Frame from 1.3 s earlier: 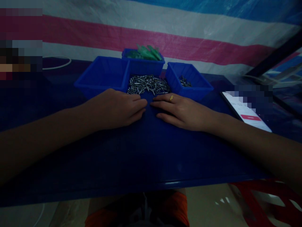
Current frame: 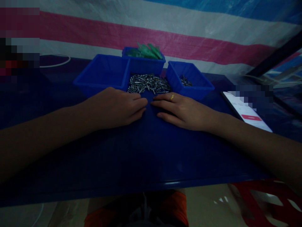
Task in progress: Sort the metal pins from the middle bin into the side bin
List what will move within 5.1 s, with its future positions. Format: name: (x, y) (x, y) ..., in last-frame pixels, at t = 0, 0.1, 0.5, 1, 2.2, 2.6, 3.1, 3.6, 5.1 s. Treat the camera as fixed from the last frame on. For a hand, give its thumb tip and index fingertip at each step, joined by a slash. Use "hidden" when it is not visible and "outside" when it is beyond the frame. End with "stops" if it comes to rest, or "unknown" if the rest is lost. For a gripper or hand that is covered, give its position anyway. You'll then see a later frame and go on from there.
left hand: (141, 111)/(139, 110) (141, 111)/(139, 110) (141, 111)/(139, 109) (141, 111)/(138, 110) (141, 111)/(139, 109) (142, 111)/(139, 109) (141, 110)/(139, 109) (142, 111)/(139, 109) (137, 93)/(130, 100)

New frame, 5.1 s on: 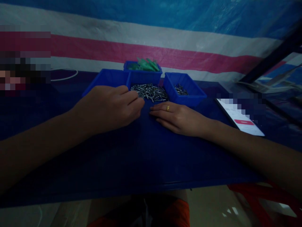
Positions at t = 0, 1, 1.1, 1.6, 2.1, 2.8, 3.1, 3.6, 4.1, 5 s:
thin silver metal pin: hidden (155, 105) (156, 105) (153, 109) (149, 106) (151, 118) stops
left hand: (138, 104)/(132, 109) (143, 120)/(138, 119) (143, 120)/(139, 119) (144, 119)/(138, 118) (143, 119)/(139, 117) (146, 122)/(142, 118) (146, 120)/(142, 120) (146, 120)/(145, 119) stops
right hand: (159, 122)/(150, 114) (162, 113)/(156, 114) (163, 112)/(156, 113) (165, 111)/(158, 110) (163, 111)/(152, 109) (162, 122)/(154, 124) (162, 123)/(154, 124) (159, 123)/(152, 120) (158, 123)/(151, 118) (159, 123)/(150, 118)

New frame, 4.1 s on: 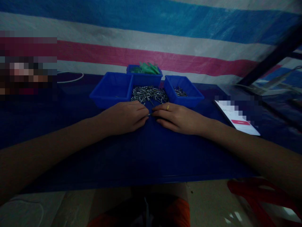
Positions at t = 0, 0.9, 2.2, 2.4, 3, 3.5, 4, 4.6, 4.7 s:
right hand: (158, 122)/(151, 117) (159, 122)/(151, 117) (159, 122)/(155, 119) (160, 122)/(155, 120) (159, 121)/(158, 118) stops

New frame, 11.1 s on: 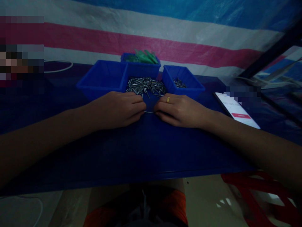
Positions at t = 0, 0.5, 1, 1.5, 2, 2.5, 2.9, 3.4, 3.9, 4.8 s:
right hand: (159, 114)/(157, 114) (158, 115)/(156, 114) (158, 115)/(156, 114) (158, 115)/(156, 114) (159, 114)/(156, 115) (158, 115)/(156, 114) (159, 115)/(156, 115) (158, 115)/(155, 114) (154, 119)/(150, 114) (156, 117)/(156, 114)

